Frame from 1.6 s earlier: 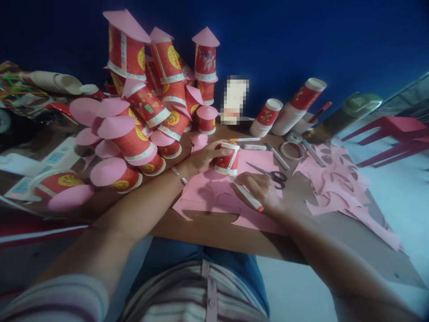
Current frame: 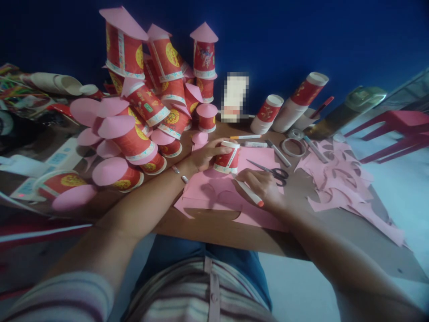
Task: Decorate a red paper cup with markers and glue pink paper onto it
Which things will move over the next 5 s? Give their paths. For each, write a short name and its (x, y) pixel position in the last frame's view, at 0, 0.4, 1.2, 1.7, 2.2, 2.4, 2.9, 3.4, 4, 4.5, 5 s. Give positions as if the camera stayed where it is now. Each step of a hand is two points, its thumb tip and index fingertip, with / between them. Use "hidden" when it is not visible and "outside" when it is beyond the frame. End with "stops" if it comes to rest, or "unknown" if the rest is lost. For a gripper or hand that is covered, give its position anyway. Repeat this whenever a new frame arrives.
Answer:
white marker with orange-red end: (249, 191) (251, 194) (250, 196) (249, 195) (250, 195) (248, 196) (251, 195) (257, 187) stops
left hand: (233, 150)/(237, 145) (233, 150)/(238, 145) (229, 146)/(237, 141) (223, 141)/(234, 139) (223, 141)/(234, 142) (224, 140)/(235, 139) (230, 146)/(236, 141) (226, 145)/(235, 140) (231, 152)/(237, 144) stops
right hand: (237, 180)/(239, 185) (236, 181)/(238, 186) (235, 183)/(237, 188) (234, 184)/(234, 187) (235, 183)/(236, 187) (232, 187)/(234, 189) (233, 184)/(234, 186) (242, 176)/(240, 176) (241, 175)/(241, 178) stops

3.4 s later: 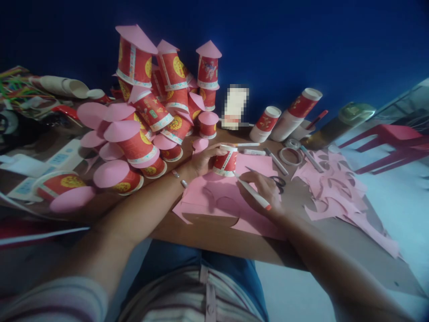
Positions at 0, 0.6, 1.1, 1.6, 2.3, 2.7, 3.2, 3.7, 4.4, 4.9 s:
left hand: (226, 151)/(235, 148) (231, 159)/(236, 151) (229, 160)/(237, 152) (230, 161)/(237, 153) (230, 161)/(238, 153) (233, 163)/(237, 154) (233, 163)/(238, 154) (233, 163)/(239, 155) (231, 161)/(236, 152) (228, 158)/(236, 150)

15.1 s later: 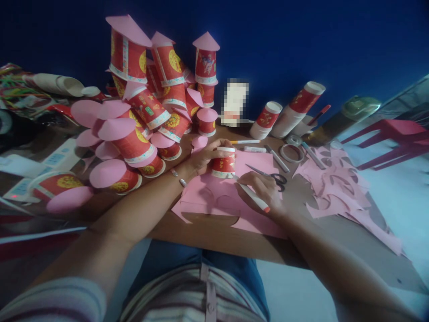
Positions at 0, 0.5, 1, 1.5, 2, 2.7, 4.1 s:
white marker with orange-red end: (254, 197) (254, 197) (252, 195) (256, 196) (256, 199) (247, 203) (255, 195)
left hand: (231, 154)/(229, 147) (229, 156)/(233, 148) (230, 158)/(234, 150) (227, 157)/(234, 148) (222, 155)/(229, 144) (231, 160)/(231, 148) (230, 158)/(236, 149)
right hand: (238, 184)/(239, 187) (238, 184)/(238, 186) (238, 184)/(237, 185) (240, 182)/(240, 186) (237, 185)/(239, 189) (231, 194)/(230, 197) (238, 183)/(238, 184)

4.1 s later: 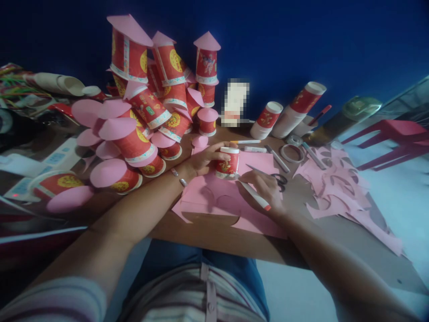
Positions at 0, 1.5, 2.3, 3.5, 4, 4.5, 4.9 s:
left hand: (231, 158)/(237, 149) (232, 160)/(238, 150) (227, 157)/(236, 148) (224, 159)/(230, 147) (223, 156)/(228, 145) stops

